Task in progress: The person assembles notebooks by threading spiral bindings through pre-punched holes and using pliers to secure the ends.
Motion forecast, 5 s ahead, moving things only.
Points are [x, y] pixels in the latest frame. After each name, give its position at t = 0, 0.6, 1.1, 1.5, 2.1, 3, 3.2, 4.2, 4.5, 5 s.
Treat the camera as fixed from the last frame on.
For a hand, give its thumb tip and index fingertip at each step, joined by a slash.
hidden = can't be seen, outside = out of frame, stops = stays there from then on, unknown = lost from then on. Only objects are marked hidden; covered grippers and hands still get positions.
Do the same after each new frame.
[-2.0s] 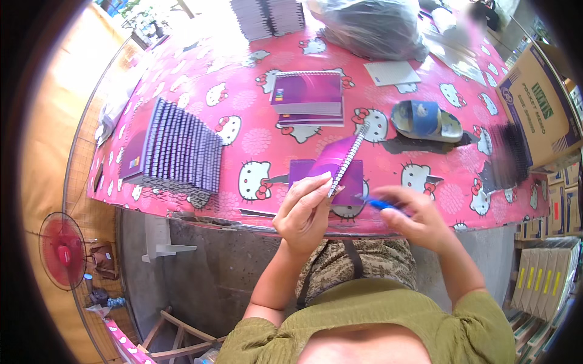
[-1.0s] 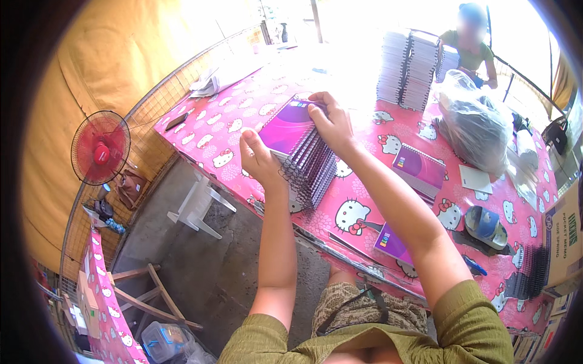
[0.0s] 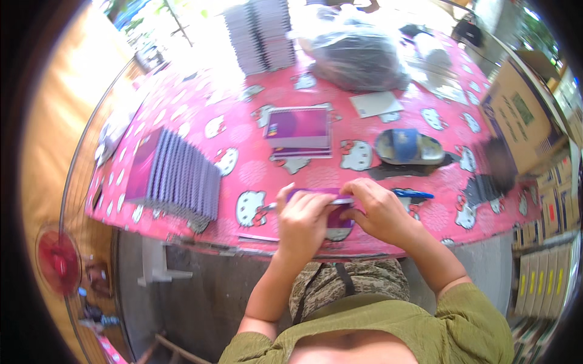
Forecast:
purple pocket notebook: [321, 203] [317, 200] [320, 199] [316, 200] [320, 202] [317, 199] [318, 198] [296, 176] [322, 193] [321, 199]
blue-handled pliers: [408, 195] [408, 195] [408, 195] [408, 195] [408, 195] [408, 195] [408, 195] [408, 195] [396, 209] [354, 235]
blue slide sandal: [409, 147] [409, 147] [409, 147] [409, 147] [409, 147] [377, 173] [381, 155] [406, 156] stops
black spiral binding coil: hidden [387, 194] [365, 196] [352, 197] [349, 199] [346, 198] [340, 196] [308, 172] [342, 189] [337, 195]
left hand: [332, 205]/[334, 198] [337, 202]/[331, 195] [341, 200]/[335, 193] [336, 200]/[331, 182] [338, 203]/[331, 185] [333, 201]/[320, 185] [323, 200]/[308, 178] [306, 209]/[291, 205] [329, 224]/[330, 216] [328, 220]/[325, 218]
right hand: [348, 209]/[349, 193] [396, 188]/[389, 178] [362, 202]/[359, 192] [346, 199]/[353, 187] [348, 202]/[349, 194] [375, 188]/[366, 165] [369, 176]/[361, 157] [410, 198]/[420, 166] [397, 220]/[400, 197] [360, 242]/[358, 227]

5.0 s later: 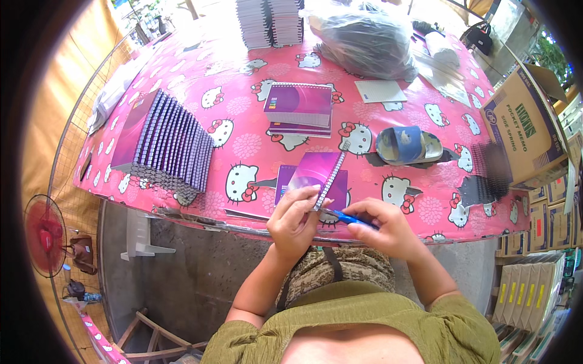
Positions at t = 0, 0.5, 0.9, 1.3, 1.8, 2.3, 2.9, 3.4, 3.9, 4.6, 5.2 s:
purple pocket notebook: [314, 179] [124, 96] [153, 130] [137, 126] [141, 127] [132, 129] stops
blue-handled pliers: [348, 218] [396, 190] [406, 192] stops
black spiral binding coil: [332, 177] [102, 96] [151, 98] [121, 114] [127, 119] hidden hidden hidden hidden hidden hidden
black spiral binding coil: hidden hidden hidden hidden hidden hidden hidden [485, 153] [360, 187] [354, 189] [355, 186]
left hand: [320, 202]/[317, 199] [90, 132]/[97, 151] [117, 121]/[118, 138] [100, 142]/[107, 156] [97, 153]/[116, 148] [86, 183]/[94, 167] [323, 183]/[320, 168] [328, 173]/[323, 163] [340, 190]/[335, 183] [341, 187]/[336, 182] [332, 187]/[328, 182]
right hand: [352, 227]/[350, 212] [400, 203]/[407, 182] [457, 161]/[463, 150] [345, 94]/[344, 78] [161, 59]/[162, 87] [261, 94]/[268, 58] [473, 160]/[478, 163] [472, 163]/[477, 155] [357, 184]/[360, 177] [349, 195]/[348, 184] [345, 191]/[352, 178]

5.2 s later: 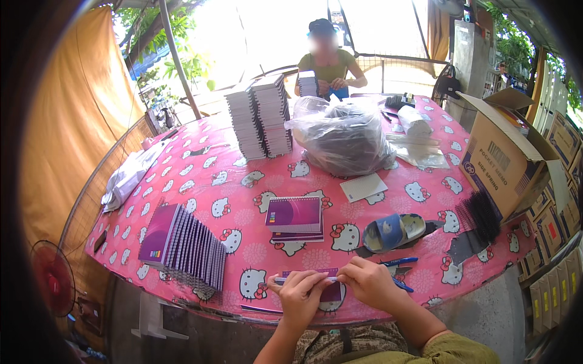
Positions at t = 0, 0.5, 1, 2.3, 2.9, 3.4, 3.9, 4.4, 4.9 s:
purple pocket notebook: [310, 281] [310, 283] [316, 283] [319, 288] [313, 284] [316, 278] [327, 276] [326, 267] [319, 267]
blue-handled pliers: [398, 271] [398, 271] [398, 271] [398, 271] [398, 271] [398, 271] [398, 271] [382, 276] [346, 292]
blue slide sandal: [394, 232] [394, 232] [394, 232] [381, 223] [348, 255] [321, 255] [399, 218] [400, 224] [400, 224]
black spiral binding coil: [346, 278] [341, 278] [340, 280] [346, 285] [328, 282] [321, 282] [328, 269] [332, 263] [330, 260]
left hand: [328, 282]/[324, 278] [319, 283]/[317, 278] [319, 285]/[317, 276] [325, 288]/[315, 279] [315, 282]/[305, 267] [290, 284]/[285, 272] [304, 283]/[295, 273] [322, 289]/[314, 283] [323, 281]/[318, 277]
right hand: [338, 283]/[343, 272] [332, 285]/[338, 273] [335, 280]/[343, 276] [394, 241]/[398, 218] [356, 268]/[340, 244] [340, 261]/[326, 236] [411, 233]/[415, 216] [380, 294]/[386, 272] [348, 301]/[352, 281]

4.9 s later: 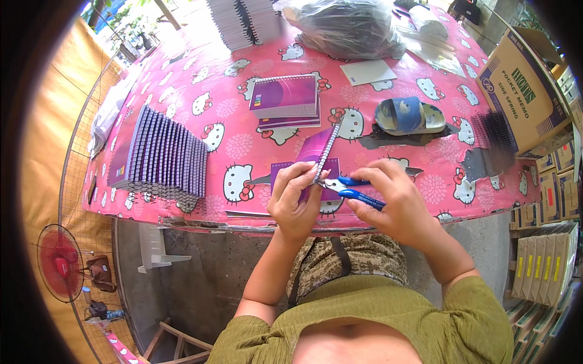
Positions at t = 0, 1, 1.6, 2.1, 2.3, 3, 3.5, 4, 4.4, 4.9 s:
purple pocket notebook: [316, 157] [104, 122] [121, 146] stops
blue-handled pliers: [351, 190] [418, 174] stops
black spiral binding coil: [329, 148] [129, 133] [140, 145] hidden hidden hidden hidden hidden hidden hidden
black spiral binding coil: hidden hidden hidden hidden [487, 131] [390, 179] [375, 165] [357, 178] [353, 184] [355, 182]
left hand: [321, 175]/[315, 169] [84, 213]/[90, 189] [89, 204]/[97, 195] [314, 172]/[307, 151] [315, 176]/[305, 155] [318, 179]/[323, 163] [325, 180]/[322, 170] [332, 183]/[329, 175] stops
right hand: [351, 203]/[358, 176] [120, 102]/[135, 80] [192, 97]/[196, 68] [467, 131]/[474, 132] [473, 133]/[479, 135] [363, 204]/[366, 154] [358, 165]/[359, 151] [349, 177]/[351, 168] [347, 187]/[348, 175] [346, 184]/[350, 171]

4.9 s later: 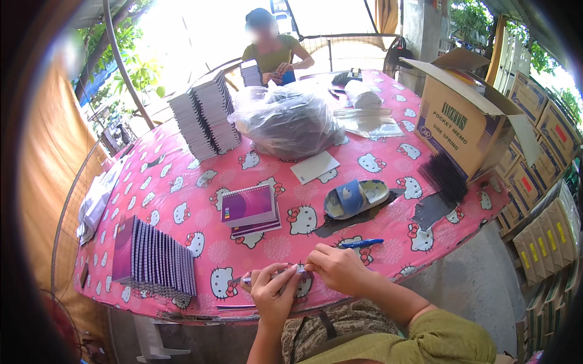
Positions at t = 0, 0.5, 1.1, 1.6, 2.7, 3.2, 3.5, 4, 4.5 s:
purple pocket notebook: [276, 276] [278, 278] [282, 281] [285, 276] [280, 272] [272, 266] [279, 259] [284, 260] [82, 227]
blue-handled pliers: [359, 246] [359, 246] [359, 246] [359, 246] [359, 246] [359, 246] [332, 271] [301, 290] [385, 227]
blue slide sandal: [357, 198] [357, 198] [345, 200] [343, 245] [293, 244] [362, 204] stops
black spiral binding coil: [314, 268] [318, 270] [336, 270] [314, 272] [303, 272] [276, 261] [289, 256] [292, 255] [63, 217]
left hand: [296, 275]/[291, 266] [292, 278]/[290, 274] [300, 278]/[296, 271] [308, 277]/[284, 262] [269, 281]/[259, 267] [271, 276]/[258, 275] [287, 278]/[283, 277] [285, 280]/[283, 279] [85, 258]/[86, 268]
right hand: [308, 271]/[309, 260] [302, 275]/[306, 265] [355, 215]/[359, 197] [337, 244]/[331, 224] [312, 244]/[297, 226] [370, 230]/[373, 207] [340, 280]/[338, 260] [320, 291]/[316, 286] [386, 230]/[391, 214]

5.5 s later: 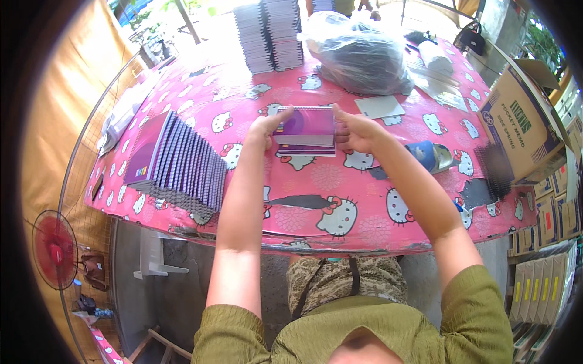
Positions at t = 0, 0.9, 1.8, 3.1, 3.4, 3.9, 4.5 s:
stack of unbound purple notebooks: [305, 130] [316, 133] [339, 163] [357, 210] [368, 207] stops
purple pocket notebook: hidden hidden hidden [342, 204] [350, 193] [338, 194] [349, 192]
left hand: [295, 104]/[285, 115] [312, 118]/[299, 121] [324, 188]/[288, 131] [327, 197]/[308, 184] [315, 206]/[270, 166] [351, 193]/[352, 186] [365, 195]/[361, 179]
right hand: [332, 104]/[331, 122] [325, 132]/[329, 131] [344, 191]/[360, 140] [364, 197]/[375, 183] [370, 197]/[383, 188] [412, 169]/[419, 163] [474, 150]/[476, 146]

